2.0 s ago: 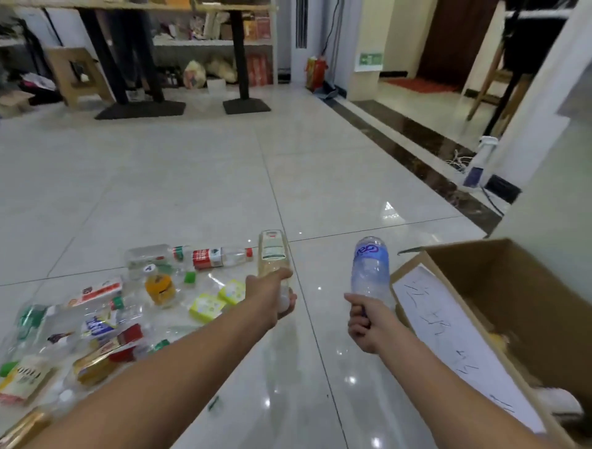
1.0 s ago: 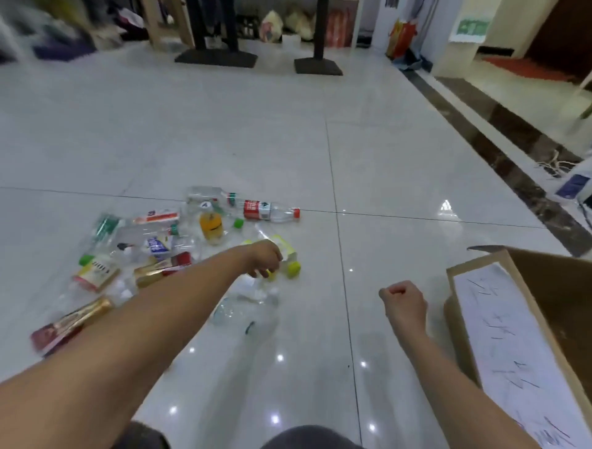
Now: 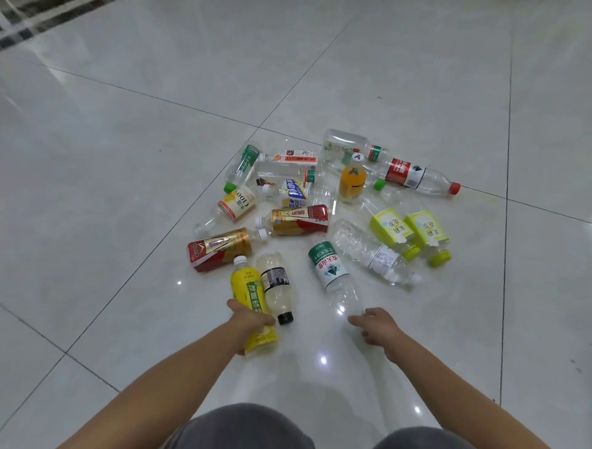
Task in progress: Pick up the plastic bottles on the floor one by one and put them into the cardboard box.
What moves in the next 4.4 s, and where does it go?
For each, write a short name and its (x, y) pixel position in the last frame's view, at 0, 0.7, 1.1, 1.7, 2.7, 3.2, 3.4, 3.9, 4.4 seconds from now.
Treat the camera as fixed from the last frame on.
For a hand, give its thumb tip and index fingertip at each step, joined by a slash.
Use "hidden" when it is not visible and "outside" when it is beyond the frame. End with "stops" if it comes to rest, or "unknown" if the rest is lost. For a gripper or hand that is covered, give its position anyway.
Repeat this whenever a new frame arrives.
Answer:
yellow bottle with white cap: (252, 304) (293, 312) (286, 290) (344, 252) outside outside stops
water bottle with green and white label: (334, 275) (352, 287) (349, 288) (381, 258) outside hidden hidden hidden hidden
black-capped bottle with dark label: (276, 286) (276, 286) (276, 286) (276, 286) (276, 286) (276, 286) (276, 286) (276, 286) (307, 256)
left hand: (276, 320)/(234, 306) (277, 293)/(302, 283) (317, 317)/(274, 326) (369, 294)/(344, 281) outside outside (482, 244)/(494, 200) (293, 275)/(304, 248) (293, 306)/(312, 298)
right hand: (347, 320)/(358, 316) (357, 337)/(369, 341) (357, 347)/(369, 344) (369, 314)/(384, 315) outside outside outside (398, 259)/(403, 255) (376, 289)/(401, 270)

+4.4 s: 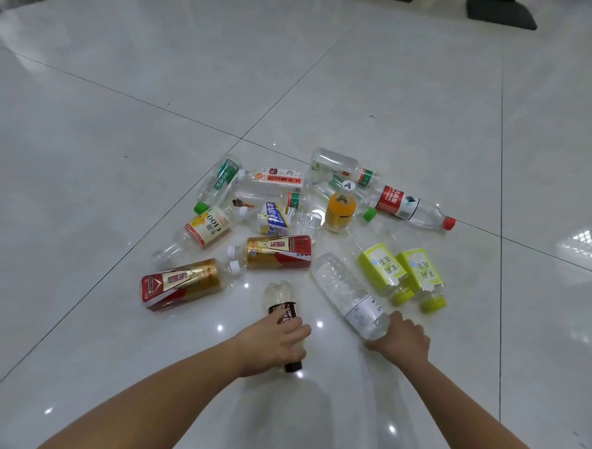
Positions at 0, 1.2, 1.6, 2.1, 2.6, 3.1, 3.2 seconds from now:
black-capped bottle with dark label: (283, 315) (465, 297) outside outside outside stops
clear water bottle with white label: (352, 298) (506, 356) outside hidden outside hidden hidden
left hand: (264, 361)/(288, 351) (480, 355)/(486, 358) outside unknown
right hand: (362, 340)/(391, 318) (458, 386)/(471, 386) outside outside outside (500, 292)/(517, 287) (423, 264)/(438, 257)

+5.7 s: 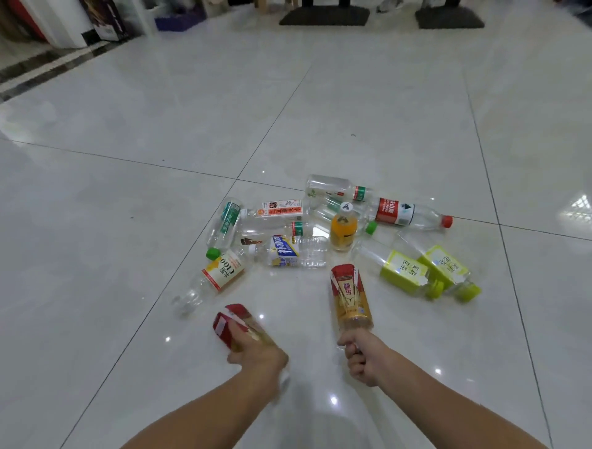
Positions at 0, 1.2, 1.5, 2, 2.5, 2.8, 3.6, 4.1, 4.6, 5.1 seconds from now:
red and gold tea bottle: (244, 335) hidden outside hidden hidden hidden hidden hidden hidden hidden
jasmine tea bottle with lime label: (403, 271) (403, 271) (403, 271) (403, 271) (403, 271) (394, 271) outside outside outside outside
jasmine tea bottle with lime label: (444, 266) (444, 266) (444, 266) (444, 266) (439, 264) (430, 273) outside outside outside hidden
left hand: (276, 356)/(225, 326) outside outside (298, 268)/(287, 234) (420, 291)/(396, 301) (426, 275)/(405, 302) outside outside outside (381, 227)/(382, 202)
right hand: (339, 349)/(348, 344) outside outside (467, 257)/(473, 269) (445, 292)/(459, 259) (427, 298)/(446, 294) outside outside outside (500, 223)/(530, 215)

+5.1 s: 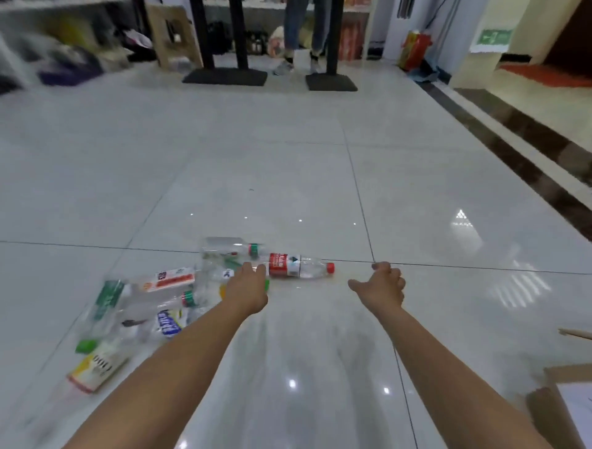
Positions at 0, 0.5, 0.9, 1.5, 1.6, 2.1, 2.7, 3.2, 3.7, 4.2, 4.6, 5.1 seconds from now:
small orange juice bottle: (226, 286) (226, 286) (227, 298) (233, 322) (240, 334) (322, 331) outside outside hidden hidden hidden hidden
water bottle with red label and cap: (295, 266) (295, 266) (296, 266) (290, 288) (290, 301) (352, 328) outside outside hidden hidden hidden hidden
clear bottle with blue and yellow label: (171, 321) (171, 321) (171, 321) (171, 321) (171, 321) (171, 321) (171, 321) (171, 321) (171, 321) (175, 329) (170, 329) (181, 342)
clear bottle with green cap and label: (244, 273) (244, 273) (244, 273) (244, 273) (244, 273) (244, 273) (244, 273) (244, 273) (244, 273) (233, 269) (242, 271) (240, 276)
left hand: (258, 293)/(260, 267) (235, 297)/(238, 266) (210, 297)/(211, 281) (234, 343)/(223, 335) (248, 358)/(243, 353) (330, 359)/(327, 353) outside outside (278, 275)/(281, 263) (170, 328)/(164, 297) (192, 325)/(185, 311) (168, 368)/(146, 348)
right hand: (351, 279)/(374, 266) (291, 297)/(301, 283) (313, 291)/(328, 257) (288, 323)/(305, 320) (280, 343)/(286, 346) (331, 369)/(339, 368) outside outside (407, 253)/(421, 276) (236, 277)/(245, 277) (246, 299)/(257, 263) (244, 300)/(251, 301)

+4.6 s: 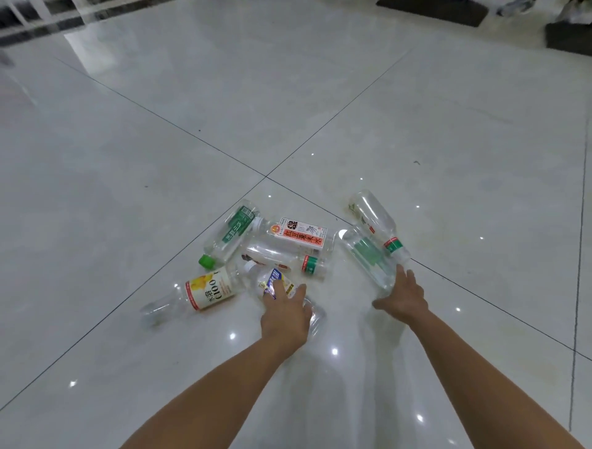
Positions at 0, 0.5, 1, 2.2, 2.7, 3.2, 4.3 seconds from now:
clear bottle with blue and yellow label: (282, 292) (286, 309) (296, 314) hidden hidden hidden hidden
clear bottle with green cap and label: (369, 258) (366, 263) (353, 271) hidden hidden hidden hidden
left hand: (305, 302)/(302, 280) (266, 330)/(253, 295) (306, 365)/(287, 348) unknown
right hand: (372, 303)/(401, 265) (367, 302)/(376, 310) (349, 307)/(355, 313) unknown

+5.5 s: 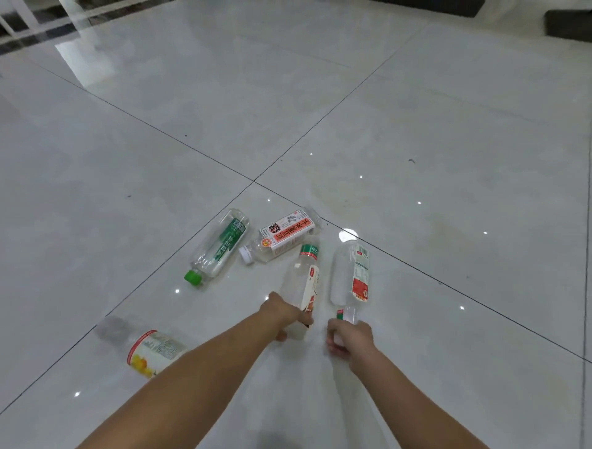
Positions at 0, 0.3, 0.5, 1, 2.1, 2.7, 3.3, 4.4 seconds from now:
clear bottle with green neck band: (352, 280) (449, 312) (453, 337) (441, 362) hidden hidden hidden hidden
clear bottle with green neck band: (302, 287) (342, 328) (334, 353) (392, 339) hidden hidden hidden hidden
left hand: (313, 323)/(282, 304) (307, 323)/(319, 297) (312, 319)/(333, 285) (384, 373)/(368, 359) unknown
right hand: (328, 332)/(334, 329) (418, 371)/(426, 362) (428, 400)/(440, 391) (383, 422)/(387, 413) unknown

